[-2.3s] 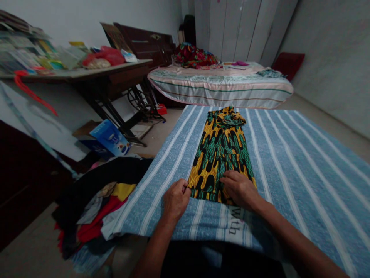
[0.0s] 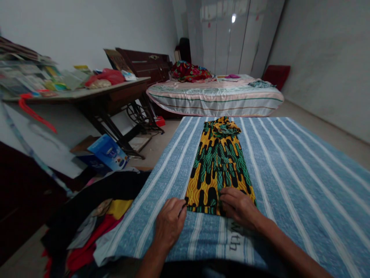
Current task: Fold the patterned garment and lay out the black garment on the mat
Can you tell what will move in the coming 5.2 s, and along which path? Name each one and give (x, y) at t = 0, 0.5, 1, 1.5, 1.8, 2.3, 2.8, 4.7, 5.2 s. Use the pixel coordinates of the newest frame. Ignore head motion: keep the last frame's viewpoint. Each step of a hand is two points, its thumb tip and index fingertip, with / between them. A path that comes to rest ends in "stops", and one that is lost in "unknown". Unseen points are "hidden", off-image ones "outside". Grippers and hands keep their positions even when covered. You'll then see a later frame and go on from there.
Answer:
right hand: (225, 202)/(219, 203) (219, 180)/(214, 180) (224, 181)/(219, 183) (222, 190)/(218, 192) (222, 197)/(218, 199) (222, 200)/(221, 205) (221, 199)/(221, 205) (225, 202)/(222, 208) unknown

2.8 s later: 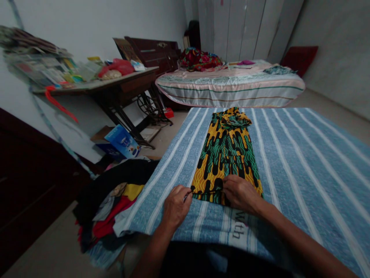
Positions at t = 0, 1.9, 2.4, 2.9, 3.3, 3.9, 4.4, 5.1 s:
left hand: (190, 193)/(192, 194) (189, 194)/(193, 193) (189, 194)/(192, 192) (188, 194)/(191, 192) (187, 194)/(190, 193) (213, 162)/(213, 158) (215, 165)/(210, 156) (215, 167)/(214, 155)

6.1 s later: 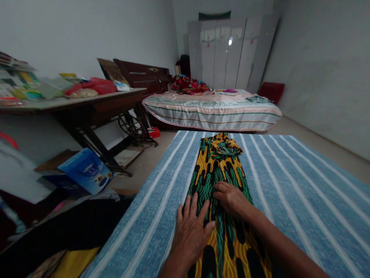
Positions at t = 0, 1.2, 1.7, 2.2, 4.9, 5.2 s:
yellow, green and black patterned garment: (219, 187) (224, 177) (218, 173) (215, 170) (222, 177) (221, 176)
left hand: (210, 223)/(209, 202) (213, 173)/(212, 166) (213, 162)/(214, 163) (204, 156)/(209, 158) (205, 163)/(203, 157) (204, 163)/(203, 157)
right hand: (219, 198)/(214, 199) (210, 201)/(208, 195) (210, 203)/(209, 196) (212, 175)/(208, 174) (204, 137)/(206, 135) (203, 138)/(206, 137)

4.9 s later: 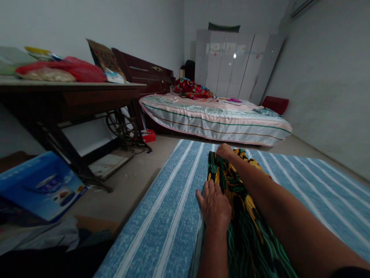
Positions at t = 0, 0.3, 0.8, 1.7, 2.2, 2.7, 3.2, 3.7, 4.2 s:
yellow, green and black patterned garment: (242, 216) (241, 216) (244, 215) (254, 234) (250, 232) (250, 220) stops
left hand: (223, 196)/(219, 184) (222, 196)/(218, 184) (218, 194)/(217, 182) (208, 183)/(209, 177) (213, 184)/(213, 180) (228, 206)/(224, 194) (224, 188)/(223, 186) (226, 164)/(224, 159) (224, 165)/(222, 160)
right hand: (215, 152)/(218, 149) (215, 153)/(218, 152) (214, 173)/(215, 176) outside outside/(224, 272) outside/(223, 270) outside/(215, 258) (209, 262)/(203, 255) (244, 229)/(240, 215)

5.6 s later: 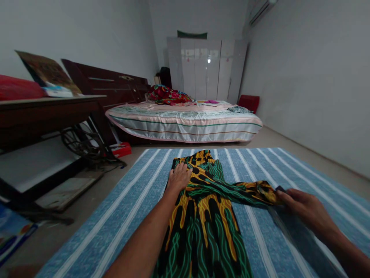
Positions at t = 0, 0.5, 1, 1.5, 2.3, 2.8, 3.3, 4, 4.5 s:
right hand: (279, 192)/(280, 201) (275, 200)/(260, 191) unknown

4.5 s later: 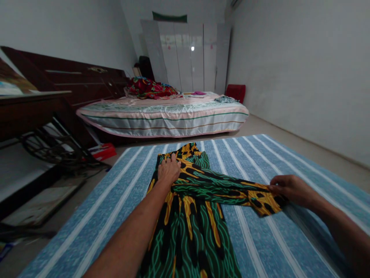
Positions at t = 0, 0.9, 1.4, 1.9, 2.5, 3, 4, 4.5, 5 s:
yellow, green and black patterned garment: (188, 211) (186, 215) hidden hidden (186, 216) (184, 213) (185, 221) stops
left hand: (179, 162)/(174, 156) (181, 164)/(178, 162) (188, 171)/(184, 164) (188, 171)/(184, 163) (188, 170)/(184, 163) (188, 169)/(184, 163) (183, 166)/(181, 159) (189, 198)/(188, 204) (183, 204)/(183, 210)
right hand: (267, 186)/(272, 192) (260, 204)/(255, 208) unknown

